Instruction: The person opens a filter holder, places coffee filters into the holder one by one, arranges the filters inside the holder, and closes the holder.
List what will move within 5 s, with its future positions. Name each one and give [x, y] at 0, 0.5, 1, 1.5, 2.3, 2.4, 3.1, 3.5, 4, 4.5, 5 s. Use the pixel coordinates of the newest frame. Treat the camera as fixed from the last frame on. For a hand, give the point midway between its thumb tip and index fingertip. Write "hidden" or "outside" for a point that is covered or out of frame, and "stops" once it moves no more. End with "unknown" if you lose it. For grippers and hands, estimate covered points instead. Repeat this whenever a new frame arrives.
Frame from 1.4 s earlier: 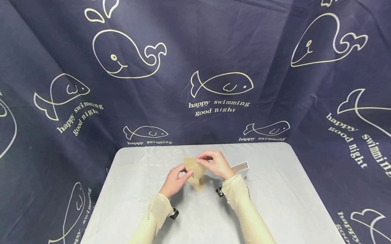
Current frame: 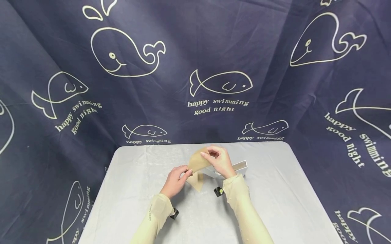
brown paper coffee filter: [199, 161] [200, 161] [202, 162] [207, 160] [232, 166] [233, 166] [235, 167] [235, 168] [236, 168] [235, 168] hidden
left hand: [196, 174] [194, 173] [197, 166] [201, 164] [226, 166] [228, 167] [229, 171] [227, 173] [229, 174] [231, 170] [192, 161]
right hand: [206, 153] [207, 159] [206, 159] [246, 147] [247, 154] [247, 155] [246, 158] stops

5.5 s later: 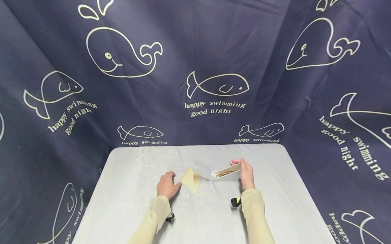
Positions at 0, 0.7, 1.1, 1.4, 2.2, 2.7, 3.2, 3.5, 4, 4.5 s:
brown paper coffee filter: [191, 180] [191, 181] [193, 181] [193, 180] [182, 171] [182, 162] [190, 164] [196, 169] [199, 164] [198, 165]
white filter holder with translucent lid: [227, 174] [226, 174] [226, 174] [227, 174] [226, 174] [227, 173] [237, 171] stops
left hand: [181, 179] [185, 184] [186, 180] [185, 179] [175, 168] [174, 161] [181, 164] [188, 166] [193, 168] [192, 170]
right hand: [242, 160] [242, 161] [242, 160] [242, 159] [241, 160] [242, 160] [231, 150] [206, 157] [207, 160] [203, 158]

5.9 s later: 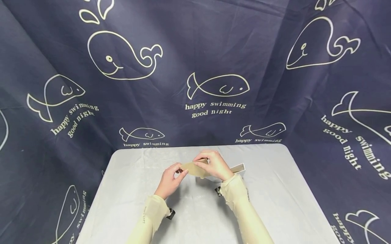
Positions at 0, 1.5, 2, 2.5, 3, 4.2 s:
brown paper coffee filter: [195, 169] [197, 169] [200, 170] [200, 165] [202, 165] [205, 159]
left hand: [190, 172] [194, 177] [195, 176] [195, 174] [194, 171] [200, 162]
right hand: [197, 163] [201, 160] [201, 160] [204, 157] [207, 154] [240, 150]

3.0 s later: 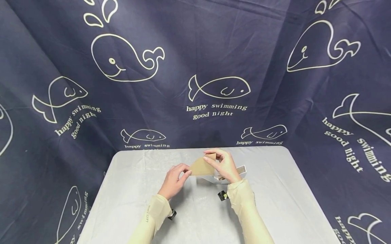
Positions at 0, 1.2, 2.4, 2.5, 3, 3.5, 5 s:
brown paper coffee filter: [203, 166] [206, 161] [228, 167] [229, 168] [230, 170] [230, 171] hidden
white filter holder with translucent lid: [238, 172] [238, 172] [228, 176] [228, 176] [227, 174] [228, 175] [224, 175]
left hand: [195, 173] [201, 163] [224, 167] [225, 168] [225, 172] [225, 175] [197, 170]
right hand: [208, 156] [241, 152] [242, 161] stops

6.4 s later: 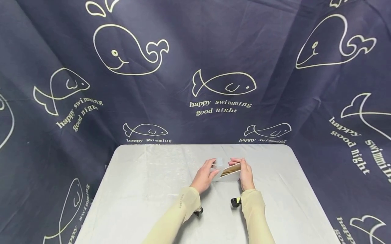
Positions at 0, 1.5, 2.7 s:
white filter holder with translucent lid: [229, 174] [225, 173] [206, 174]
left hand: [221, 165] [216, 176] [198, 177]
right hand: [241, 159] [237, 158] [218, 158]

